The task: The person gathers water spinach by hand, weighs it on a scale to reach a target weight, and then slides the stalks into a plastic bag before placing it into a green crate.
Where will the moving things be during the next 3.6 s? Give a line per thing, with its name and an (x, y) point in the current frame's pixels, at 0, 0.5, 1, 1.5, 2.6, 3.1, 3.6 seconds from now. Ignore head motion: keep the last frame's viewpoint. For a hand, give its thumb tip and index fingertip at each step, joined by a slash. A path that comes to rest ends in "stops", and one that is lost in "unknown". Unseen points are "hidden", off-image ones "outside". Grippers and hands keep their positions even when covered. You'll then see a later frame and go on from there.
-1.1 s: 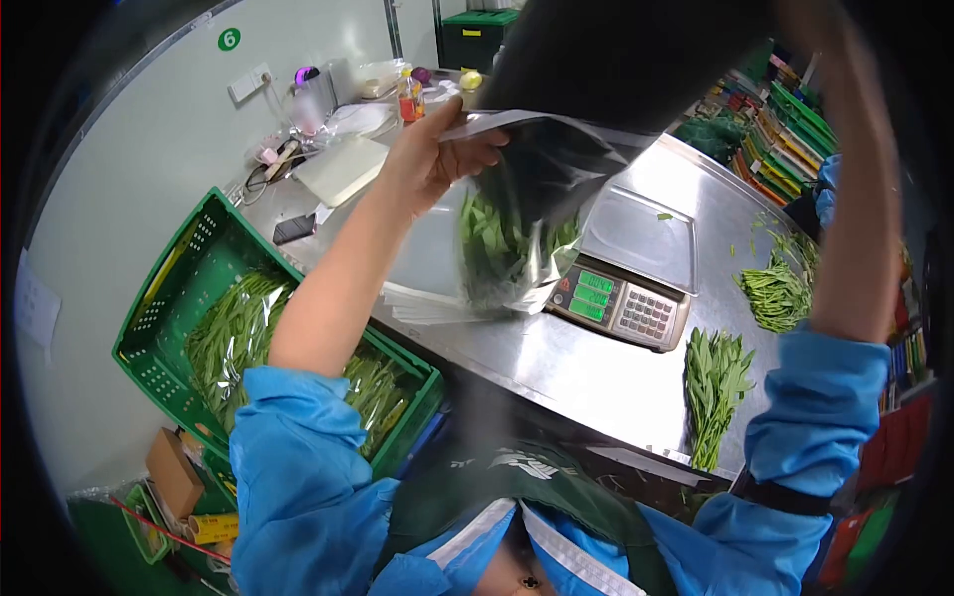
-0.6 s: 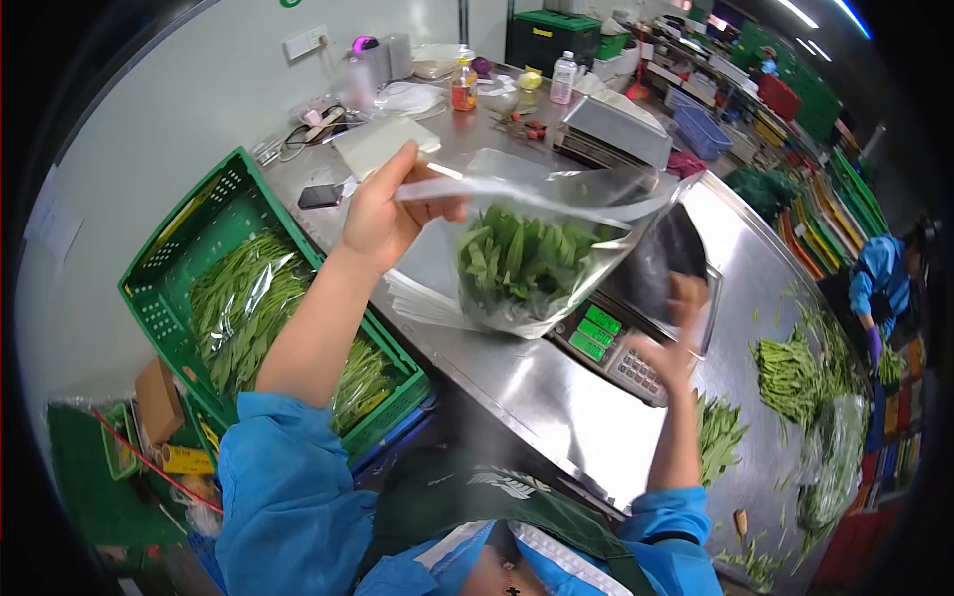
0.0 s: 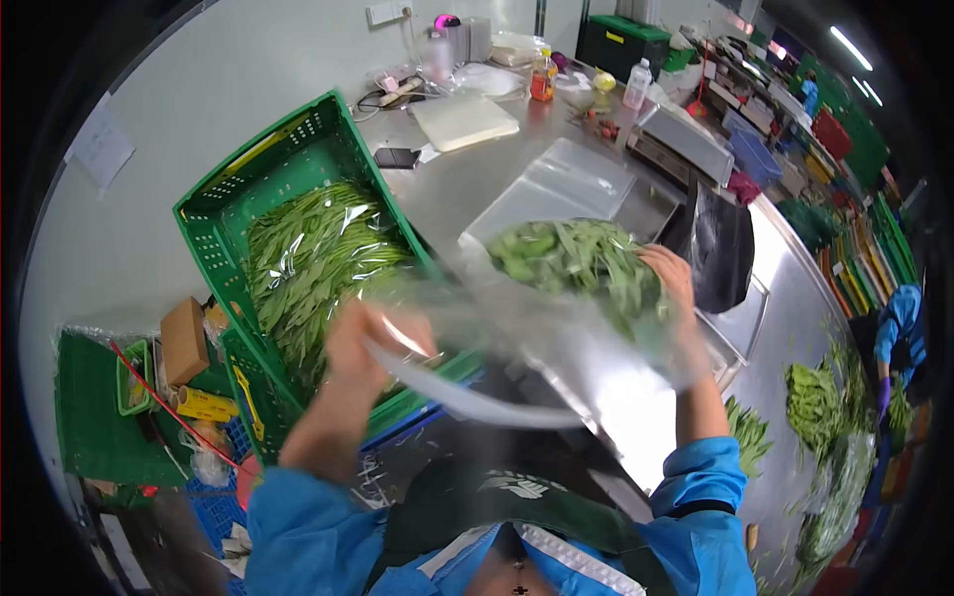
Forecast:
clear plastic bag: (544, 305) (535, 367) (519, 382) (526, 378) (541, 364) (543, 368) (548, 343)
bunch of water spinach: (577, 268) (543, 337) (528, 349) (538, 341) (554, 319) (553, 336) (550, 337)
left hand: (348, 300)/(397, 334) (458, 449)/(465, 459) (445, 446)/(451, 419) (466, 433)/(478, 425) (561, 347)/(569, 338) (468, 390)/(482, 371) (482, 358)/(477, 366)
right hand: (645, 283)/(645, 265) (461, 470)/(468, 461) (524, 553)/(530, 540) (463, 489)/(473, 475) (563, 354)/(567, 359) (585, 504)/(598, 483) (604, 397)/(596, 406)

